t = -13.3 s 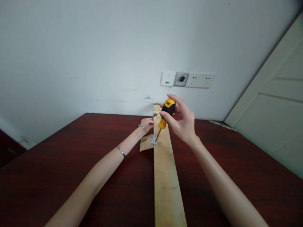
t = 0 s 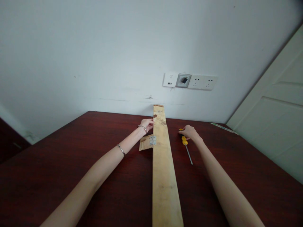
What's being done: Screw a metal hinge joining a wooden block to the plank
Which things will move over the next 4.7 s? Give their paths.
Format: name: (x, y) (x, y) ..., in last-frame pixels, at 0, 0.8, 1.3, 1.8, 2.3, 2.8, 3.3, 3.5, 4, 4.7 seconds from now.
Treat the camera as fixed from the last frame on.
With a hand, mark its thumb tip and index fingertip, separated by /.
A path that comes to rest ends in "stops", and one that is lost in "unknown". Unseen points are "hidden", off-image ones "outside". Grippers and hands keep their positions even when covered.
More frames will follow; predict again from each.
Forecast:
small hinged wooden block: hidden (147, 143) (145, 142) (146, 139) (145, 139) (141, 138) (151, 129) (156, 135) (156, 138) (149, 133)
right hand: (178, 131)/(182, 132) (162, 170)/(174, 151) (157, 182)/(169, 163) (160, 180)/(171, 160) (158, 179)/(170, 158) (157, 178)/(166, 158) (158, 178)/(164, 163) (158, 179)/(164, 163) (157, 179)/(164, 164) (163, 175)/(174, 158)

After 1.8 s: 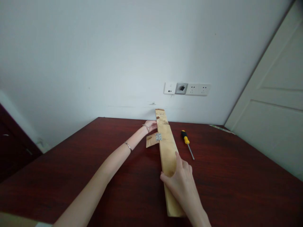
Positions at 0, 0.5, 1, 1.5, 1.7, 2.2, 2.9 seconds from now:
small hinged wooden block: (152, 140) (151, 139) (148, 138) (156, 129) (161, 135) (161, 138) (155, 134)
left hand: (160, 119)/(162, 120) (146, 147)/(148, 135) (144, 148)/(147, 136) (157, 134)/(162, 120) (167, 139)/(171, 125) (170, 144)/(167, 137) (149, 138)/(160, 127)
right hand: (167, 171)/(175, 154) (165, 170)/(174, 153) (164, 169)/(171, 153) (165, 169)/(169, 157) (165, 171)/(169, 157) (164, 171)/(169, 158) (169, 167)/(177, 153)

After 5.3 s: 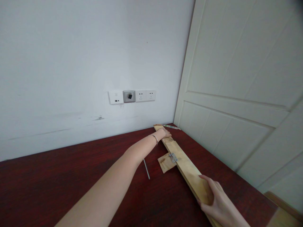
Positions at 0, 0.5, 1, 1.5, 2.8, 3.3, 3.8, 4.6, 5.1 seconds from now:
yellow and black screwdriver: (146, 168) (146, 168) (146, 168) (146, 168) (147, 151) (172, 133) (170, 134) stops
right hand: (202, 198)/(199, 177) (202, 199)/(198, 179) (201, 198)/(198, 179) (200, 194)/(201, 170) (145, 145)/(148, 142) (169, 128)/(171, 126) (169, 132)/(171, 130) stops

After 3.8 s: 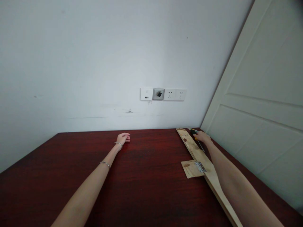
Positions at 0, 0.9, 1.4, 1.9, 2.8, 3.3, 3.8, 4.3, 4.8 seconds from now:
left hand: (129, 136)/(130, 135) (129, 134)/(130, 135) (129, 133)/(130, 135) (131, 134)/(131, 135) (114, 145)/(110, 140) unknown

